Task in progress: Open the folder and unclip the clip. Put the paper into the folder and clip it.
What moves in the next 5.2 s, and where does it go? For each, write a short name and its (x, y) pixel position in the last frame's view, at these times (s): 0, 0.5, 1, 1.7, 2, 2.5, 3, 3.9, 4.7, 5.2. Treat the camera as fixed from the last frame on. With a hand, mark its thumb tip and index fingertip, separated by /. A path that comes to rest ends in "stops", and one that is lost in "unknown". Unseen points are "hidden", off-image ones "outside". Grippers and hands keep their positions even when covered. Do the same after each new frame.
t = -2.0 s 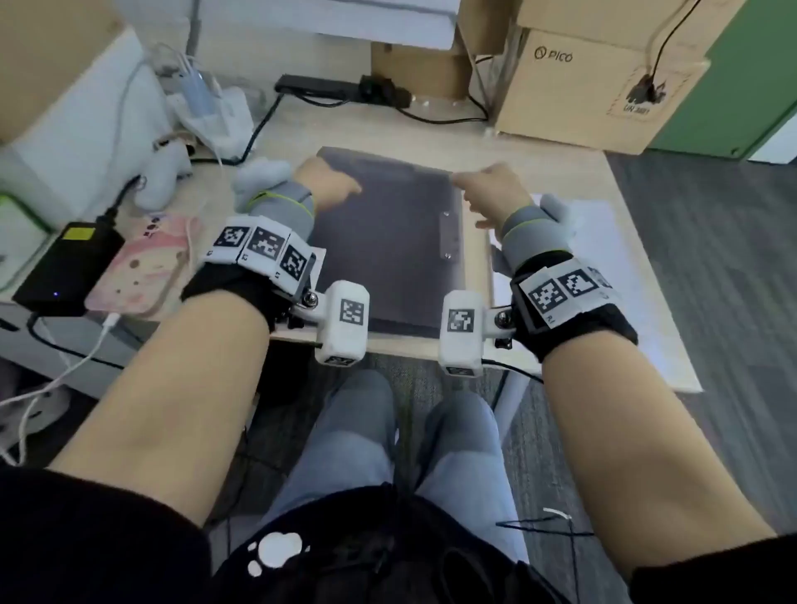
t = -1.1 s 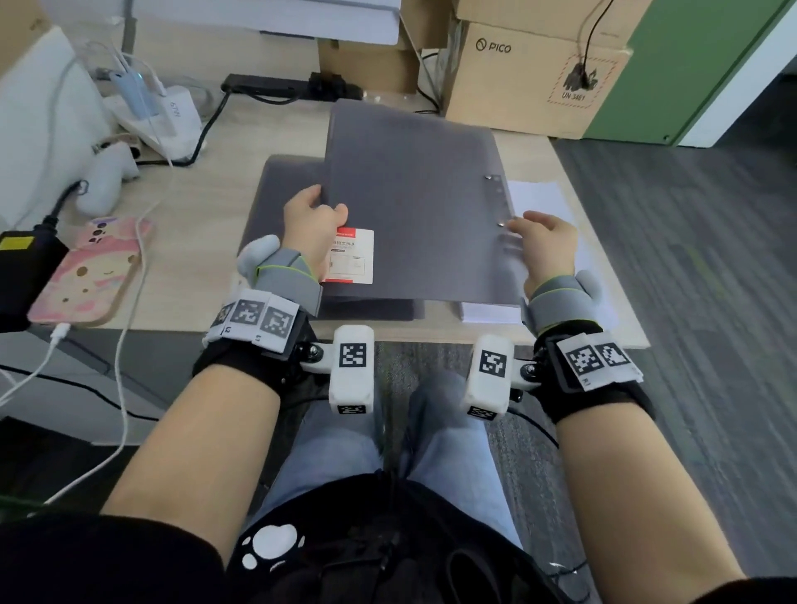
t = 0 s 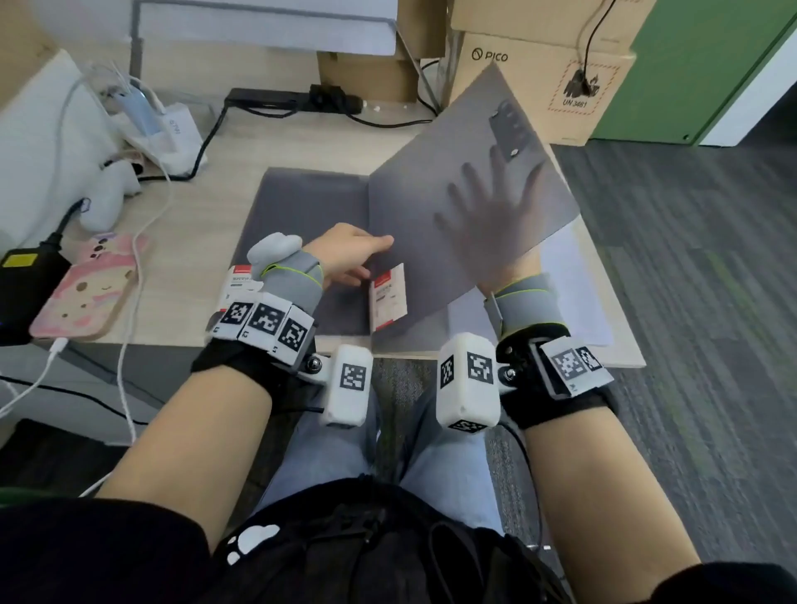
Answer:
gray translucent clip folder: (455, 218) (327, 217) (348, 225) (364, 254) stops
left hand: (394, 237)/(384, 251) (234, 90)/(307, 132) (175, 222)/(185, 234) (196, 249)/(191, 255) (180, 199)/(177, 224) (201, 212)/(213, 193) (321, 212)/(338, 200) (420, 187)/(419, 186) (464, 170)/(466, 188) (434, 184)/(453, 185)
right hand: (495, 156)/(476, 162) (263, 117)/(294, 92) (232, 207)/(245, 200) (242, 240)/(250, 233) (241, 238)/(247, 232) (248, 233)/(246, 229) (368, 228)/(369, 223) (434, 218)/(456, 217) (433, 217)/(451, 220) (436, 218)/(448, 225)

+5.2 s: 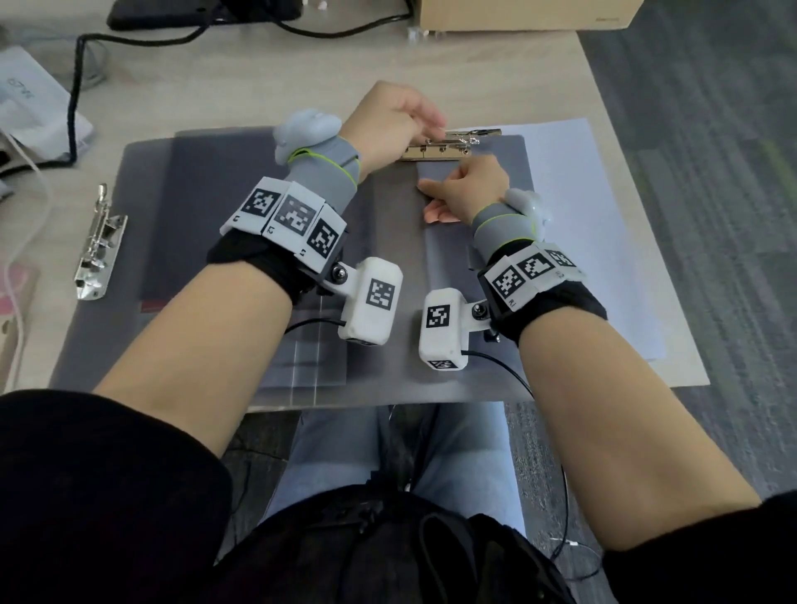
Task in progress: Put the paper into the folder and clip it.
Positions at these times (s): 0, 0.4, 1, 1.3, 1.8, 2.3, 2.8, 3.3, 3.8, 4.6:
white paper sheets: (567, 224) (567, 224) (566, 240) (569, 233) (567, 220) (619, 134) (533, 27) (515, 84) (483, 97) (438, 260)
left hand: (407, 137)/(435, 132) (433, 221)/(451, 210) (460, 277)/(477, 254) (463, 278)/(478, 255) (464, 278)/(481, 254) (475, 219)/(483, 225) (385, 194)/(375, 176) (364, 152)/(345, 163) (318, 108)/(319, 146) (334, 250)/(347, 237)
right hand: (416, 183)/(434, 192) (517, 232)/(507, 226) (585, 294)/(643, 277) (604, 302)/(638, 275) (624, 269)/(608, 258) outside (621, 282)/(615, 276) (533, 204)/(555, 176) (590, 127)/(590, 139) (526, 220)/(536, 192)

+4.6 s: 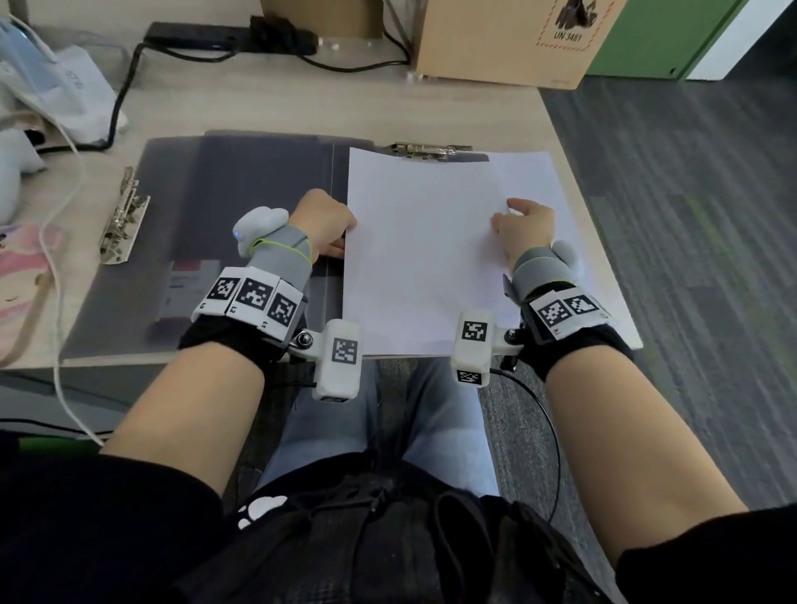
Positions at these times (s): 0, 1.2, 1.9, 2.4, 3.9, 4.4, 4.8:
white paper sheets: (430, 249) (420, 238) (420, 241) (409, 234) (421, 237) stops
left hand: (347, 229)/(356, 223) (350, 216)/(348, 203) (401, 185)/(399, 164) (386, 180)/(385, 160) (382, 184)/(387, 166) (395, 206)/(409, 180) (429, 251)/(440, 223)
right hand: (502, 216)/(509, 197) (492, 206)/(500, 192) (457, 185)/(450, 176) (443, 121)/(449, 124) (385, 142)/(388, 125) (426, 163)/(439, 145) (474, 209)/(490, 191)

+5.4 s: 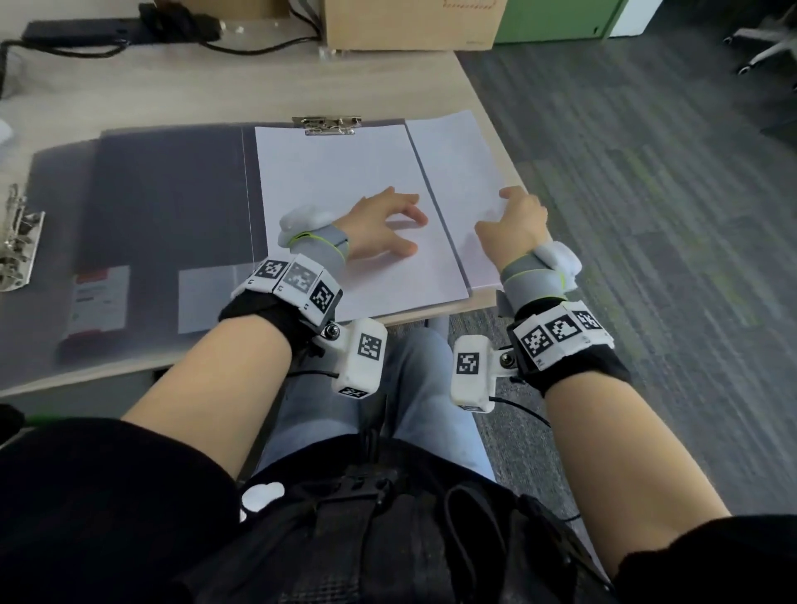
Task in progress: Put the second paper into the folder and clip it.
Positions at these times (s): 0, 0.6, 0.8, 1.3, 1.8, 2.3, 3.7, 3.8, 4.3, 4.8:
white paper sheets: (463, 193) (463, 182) (459, 170) (479, 44) (418, 74) (217, 137) (101, 246) (98, 245) (98, 244) (103, 252)
left hand: (411, 249)/(424, 226) (409, 248)/(424, 225) (410, 246)/(425, 223) (412, 174)/(417, 173) (305, 146)/(304, 139) (120, 178)/(130, 159) outside/(8, 225) (7, 248)/(15, 217) outside outside
right hand: (489, 224)/(503, 194) (497, 213)/(503, 199) (492, 194)/(491, 199) (561, 82)/(561, 101) (432, 176)/(445, 154) (297, 168)/(296, 162) (188, 226)/(195, 214) stops

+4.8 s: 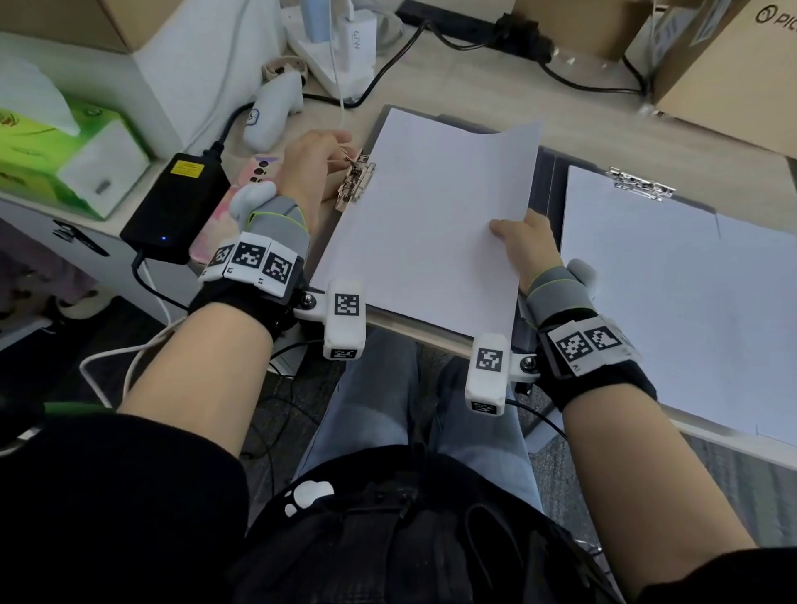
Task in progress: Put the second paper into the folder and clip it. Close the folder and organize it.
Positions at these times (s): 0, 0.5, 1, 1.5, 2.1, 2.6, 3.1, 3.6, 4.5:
gray translucent clip folder: (548, 243) (548, 243) (548, 243) (541, 255) (554, 260) (720, 229) (661, 287) (674, 289) (674, 289)
gray translucent clip folder: (484, 214) (484, 214) (484, 214) (484, 214) (484, 214) (484, 214) (484, 214) (487, 231) (459, 129)
white paper sheets: (433, 224) (433, 221) (435, 222) (437, 221) (496, 184) hidden hidden hidden hidden
left hand: (339, 163)/(353, 144) (350, 151)/(356, 176) (347, 197)/(336, 191) (341, 198)/(313, 196) (438, 74)/(468, 96) (742, 242)/(718, 190) (620, 309)/(613, 267) (483, 247)/(426, 206) (406, 163)/(401, 126)
right hand: (494, 229)/(487, 216) (492, 229)/(486, 215) (493, 228)/(490, 215) (506, 231)/(544, 198) (499, 219)/(511, 202) outside (793, 386)/outside (646, 273)/(637, 252) (554, 245)/(578, 231)

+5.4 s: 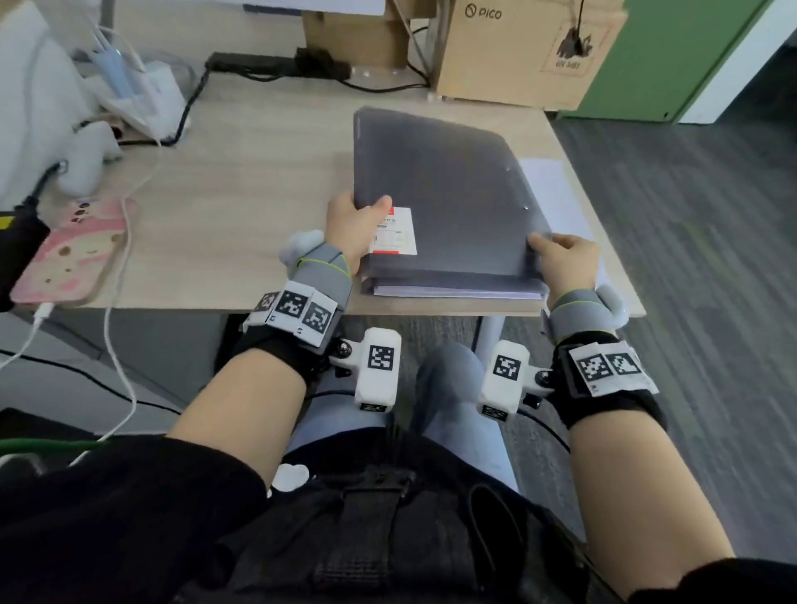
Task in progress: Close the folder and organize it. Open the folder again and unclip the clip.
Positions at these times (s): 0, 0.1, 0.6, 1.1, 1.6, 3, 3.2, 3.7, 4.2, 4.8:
gray translucent clip folder: (442, 199) (445, 209) (476, 186) (404, 154) (352, 199) (378, 210) stops
left hand: (394, 202)/(389, 203) (395, 212)/(384, 216) (403, 203)/(396, 217) (352, 132)/(383, 157) (184, 142)/(216, 133) (197, 182)/(211, 172) (210, 198)/(224, 170) (276, 185)/(299, 158) (411, 163)/(418, 152) (426, 137)/(430, 132)
right hand: (527, 235)/(536, 239) (525, 241)/(535, 245) (569, 180)/(563, 160) (365, 73)/(388, 68) (252, 181)/(265, 154) (294, 213)/(319, 182) (295, 214)/(318, 182) (336, 183)/(346, 175) (440, 178)/(445, 182) (435, 180)/(459, 176)

